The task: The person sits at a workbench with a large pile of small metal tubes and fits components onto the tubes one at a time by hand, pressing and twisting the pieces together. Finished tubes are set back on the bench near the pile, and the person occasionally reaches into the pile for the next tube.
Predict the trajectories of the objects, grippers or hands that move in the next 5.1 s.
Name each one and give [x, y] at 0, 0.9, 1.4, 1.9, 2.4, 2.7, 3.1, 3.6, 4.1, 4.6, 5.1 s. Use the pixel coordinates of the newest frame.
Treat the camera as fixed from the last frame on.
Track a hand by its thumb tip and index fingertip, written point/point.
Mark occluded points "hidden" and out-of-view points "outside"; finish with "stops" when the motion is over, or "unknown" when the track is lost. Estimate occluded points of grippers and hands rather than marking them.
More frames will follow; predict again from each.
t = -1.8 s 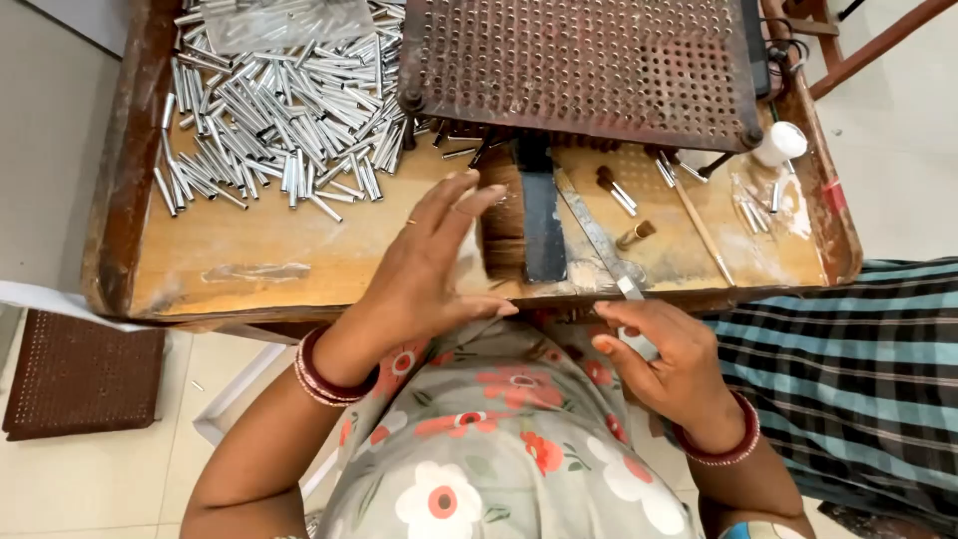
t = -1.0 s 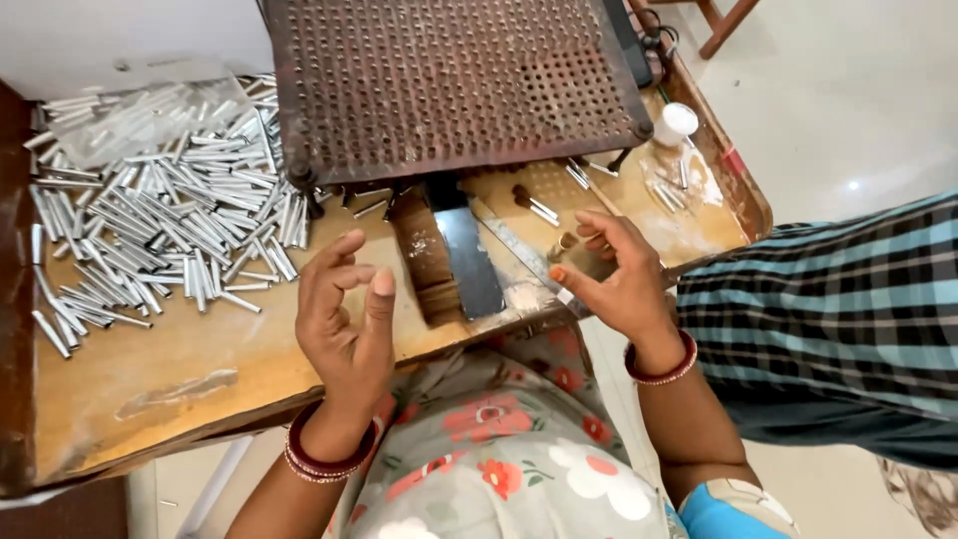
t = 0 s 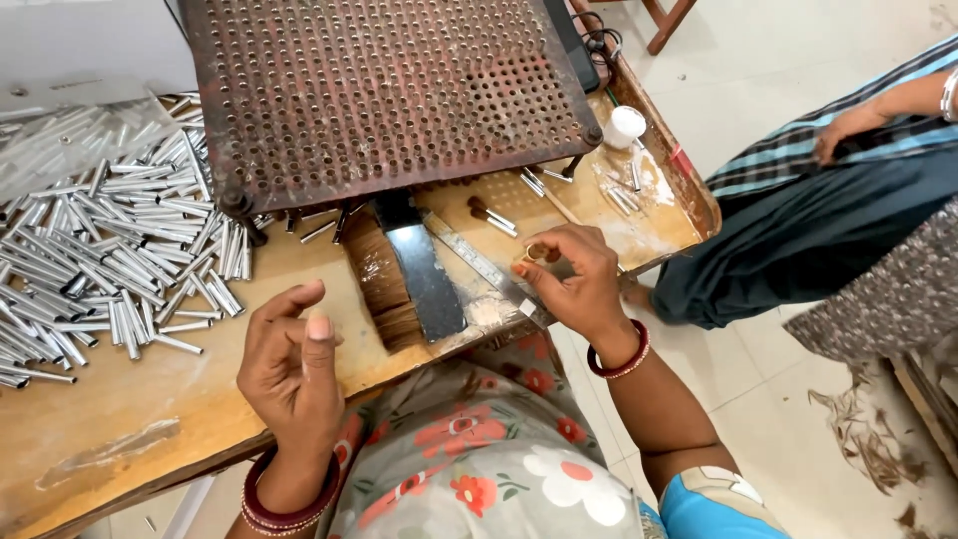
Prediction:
small brass cylinder cup: [536, 256] [521, 252] [506, 256] stops
tuft of brown bristles: hidden [526, 247] [536, 275] [521, 317] [474, 328] [493, 346] [466, 341] [495, 336] [523, 331] [501, 343] [492, 348]
left hand: [323, 320]/[329, 337] [333, 318]/[315, 307] [421, 323]/[402, 297] [504, 317]/[510, 332] [444, 319]/[447, 335] [467, 344]/[468, 351] [447, 346]/[451, 355] [201, 325]/[194, 321] [218, 305]/[204, 311] [467, 354]/[465, 341] [464, 358]/[461, 341]
right hand: [514, 266]/[532, 246] [515, 257]/[524, 233] [564, 266]/[554, 262] [542, 325]/[537, 313] [550, 300]/[573, 264] [486, 381]/[480, 314] [468, 335]/[481, 327] [534, 318]/[537, 304] [518, 343]/[514, 330] [518, 339]/[503, 332] [503, 347]/[500, 335]

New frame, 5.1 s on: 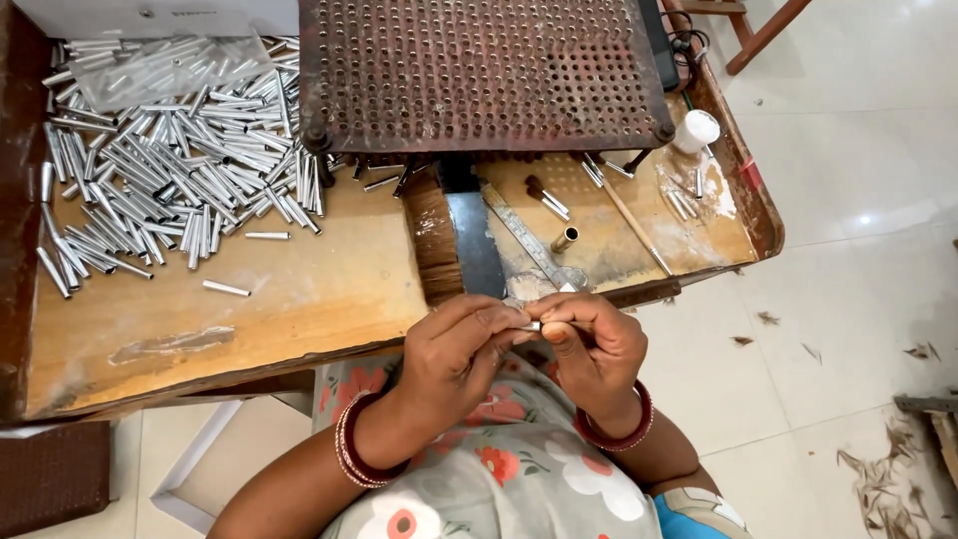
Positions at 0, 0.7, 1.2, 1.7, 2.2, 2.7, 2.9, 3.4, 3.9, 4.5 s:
wooden stick with metal tip: [629, 217] [629, 217] [629, 217] [618, 206] [613, 229] [527, 312] [529, 307] [591, 224] stops
tuft of brown bristles: [543, 326] [549, 320] hidden hidden hidden hidden hidden [500, 312] hidden hidden
small silver metal tube: [527, 325] [515, 328] [516, 335] [458, 289] [435, 265] [453, 273] [458, 277] [512, 324] [517, 340] [513, 346]
left hand: [516, 330]/[518, 312] [506, 337]/[501, 324] [514, 348]/[512, 333] [468, 296]/[466, 289] [431, 276]/[436, 260] [450, 283]/[454, 268] [457, 288]/[458, 287] [509, 332]/[508, 315] [484, 320]/[491, 319] [482, 312]/[486, 327]
right hand: [557, 326]/[552, 316] [544, 332]/[555, 304] [541, 411]/[552, 308] [608, 230]/[621, 219] [635, 265]/[645, 252] [546, 326]/[553, 312] [550, 320]/[556, 306] [512, 344]/[515, 315] [512, 354]/[518, 331] [512, 363]/[525, 349]

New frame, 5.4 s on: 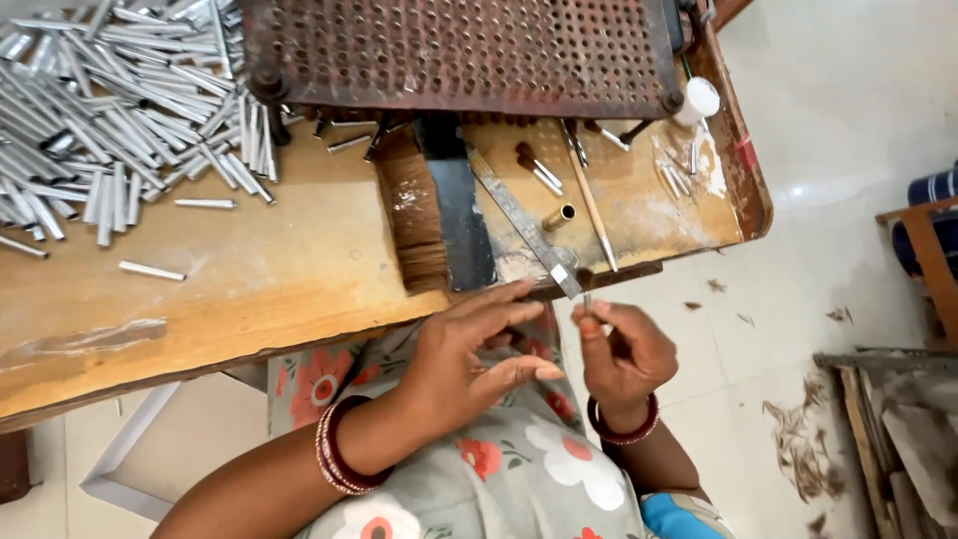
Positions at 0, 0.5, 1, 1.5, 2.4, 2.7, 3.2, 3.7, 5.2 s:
tuft of brown bristles: [585, 296] [575, 302] [597, 223] [561, 135] stops
small silver metal tube: [587, 311] [589, 322] [609, 248] [564, 162] stops
tuft of brown bristles: hidden hidden hidden hidden hidden [426, 281] [498, 308] [590, 256] [564, 222]
left hand: [541, 370]/[532, 310] [533, 373]/[521, 343] [473, 278]/[472, 250] [454, 304]/[423, 156] [417, 303]/[403, 262] [425, 297]/[416, 280] [489, 318]/[477, 321] [501, 258]/[492, 254] [548, 313]/[554, 283]
right hand: [581, 321]/[593, 309] [599, 331]/[593, 315] [619, 259]/[626, 246] [508, 280]/[514, 258] [431, 278]/[435, 270] [442, 278]/[451, 272] [504, 309]/[513, 306] [608, 256]/[605, 249] [554, 241]/[565, 217]

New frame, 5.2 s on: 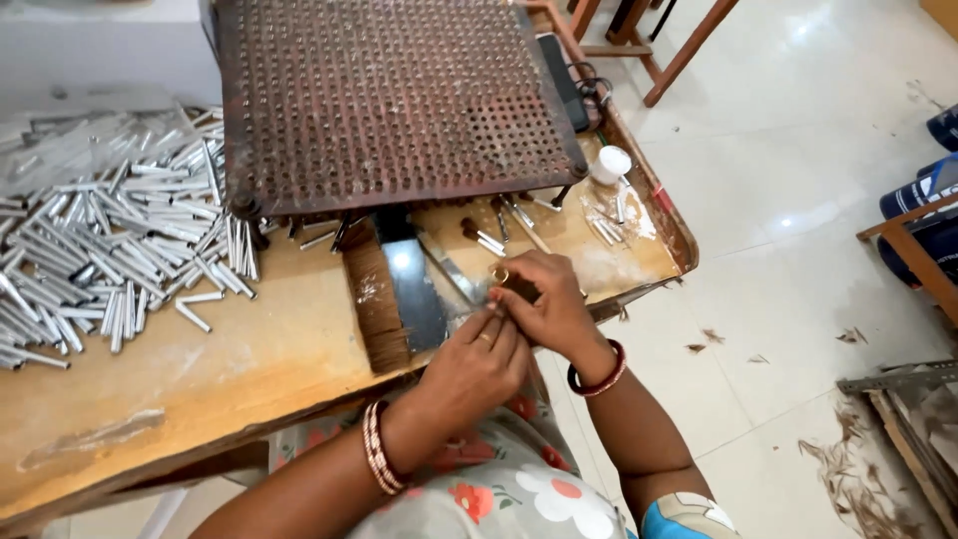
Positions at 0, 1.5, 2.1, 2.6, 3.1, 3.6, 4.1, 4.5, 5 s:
small brass cylinder cup: [509, 280] [497, 275] [477, 278] stops
tuft of brown bristles: [498, 275] hidden [487, 270] [483, 332] [471, 341] [507, 329] [471, 350] [480, 355] [475, 363]
small silver metal tube: hidden hidden hidden hidden hidden hidden [441, 360] [458, 360] [461, 367]
left hand: [505, 358]/[504, 329] [319, 320]/[303, 312] [355, 327]/[336, 313] [466, 331]/[471, 344] [447, 339]/[452, 355] [166, 306]/[172, 298] [430, 375]/[429, 355] [440, 373]/[441, 354] [444, 376]/[447, 358]
right hand: [494, 294]/[499, 271] [477, 292]/[498, 280] [498, 258]/[501, 260] [506, 330]/[502, 322] [476, 342]/[484, 334] [520, 324]/[527, 309] [487, 344]/[480, 335] [499, 349]/[486, 343] [467, 372]/[474, 347]

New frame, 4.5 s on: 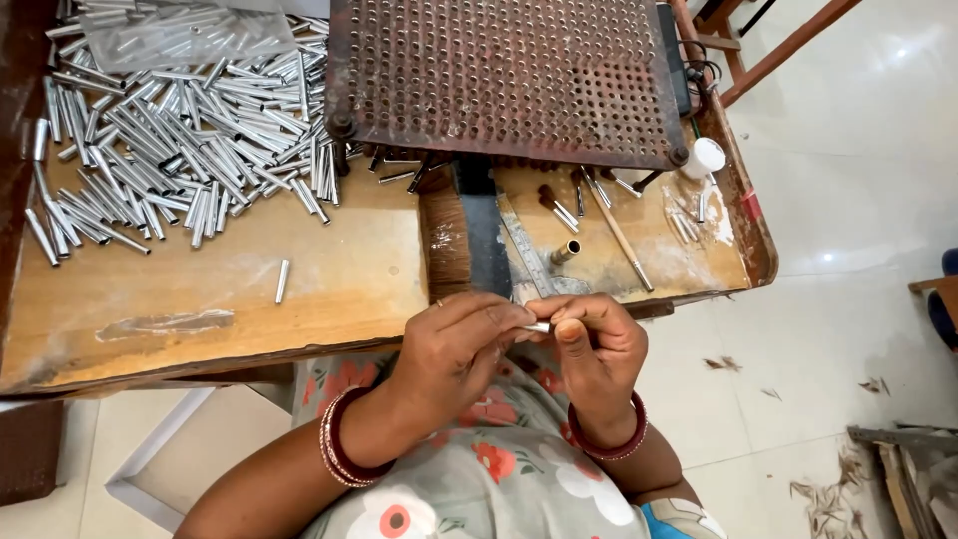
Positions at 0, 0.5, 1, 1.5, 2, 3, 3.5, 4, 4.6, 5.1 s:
wooden stick with metal tip: [618, 232] [618, 232] [618, 232] [618, 232] [618, 232] [546, 312] [544, 312] [626, 227] stops
tuft of brown bristles: [554, 328] [551, 335] [556, 328] hidden hidden hidden hidden [512, 308] hidden hidden
small silver metal tube: [536, 326] [537, 335] [529, 330] [536, 331] [514, 310] [462, 260] [468, 268] [529, 323] [545, 347] [535, 355]
left hand: [513, 335]/[522, 316] [517, 339]/[528, 321] [516, 338]/[518, 321] [527, 346]/[537, 325] [514, 317]/[517, 308] [450, 266]/[454, 256] [459, 273]/[462, 267] [517, 321]/[522, 308] [518, 333]/[531, 323] [506, 326]/[511, 332]
right hand: [578, 327]/[560, 317] [542, 340]/[556, 318] [571, 383]/[601, 291] [557, 352]/[559, 321] [555, 312]/[566, 293] [570, 329]/[582, 317] [570, 330]/[580, 319] [574, 317]/[584, 291] [549, 363]/[557, 339] [541, 374]/[550, 356]

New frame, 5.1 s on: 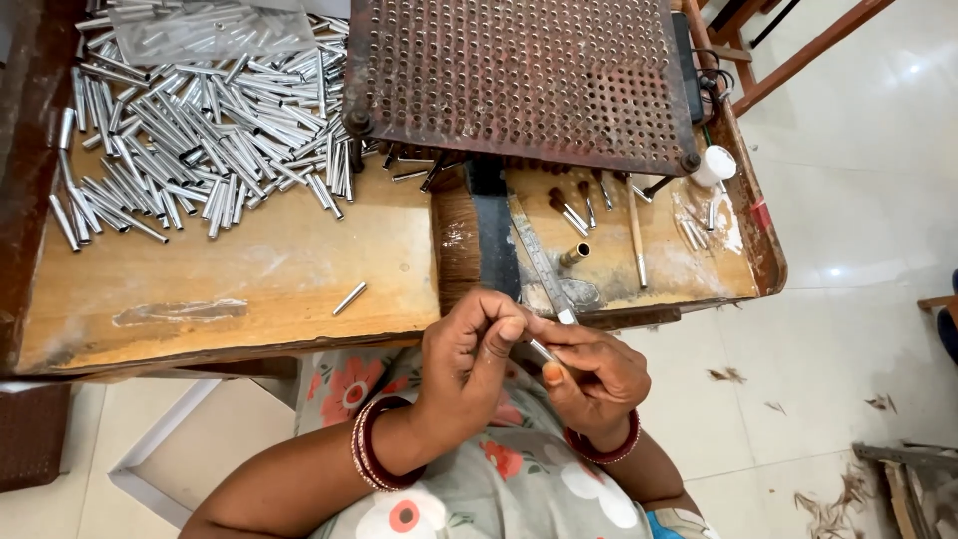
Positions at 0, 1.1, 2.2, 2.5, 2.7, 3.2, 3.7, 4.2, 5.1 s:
tuft of brown bristles: hidden [602, 328] [577, 342] [581, 180] stops
small silver metal tube: [542, 352] [614, 350] [579, 357] [596, 202] stops
tuft of brown bristles: hidden hidden hidden hidden hidden hidden [458, 291] [513, 319] [571, 328]
left hand: [515, 320]/[520, 327] [549, 400]/[554, 374] [576, 351]/[573, 356] [458, 279]/[455, 239] [471, 321]/[464, 229] [418, 286]/[385, 233] [453, 305]/[451, 284] [503, 321]/[490, 316] [553, 318]/[545, 328]
right hand: [548, 368]/[557, 351] [616, 357]/[624, 347] [571, 384]/[575, 361] [607, 246]/[620, 223] [524, 300]/[529, 280] [469, 304]/[469, 289] [470, 288]/[475, 284] [526, 322]/[539, 316] [562, 347]/[563, 309]

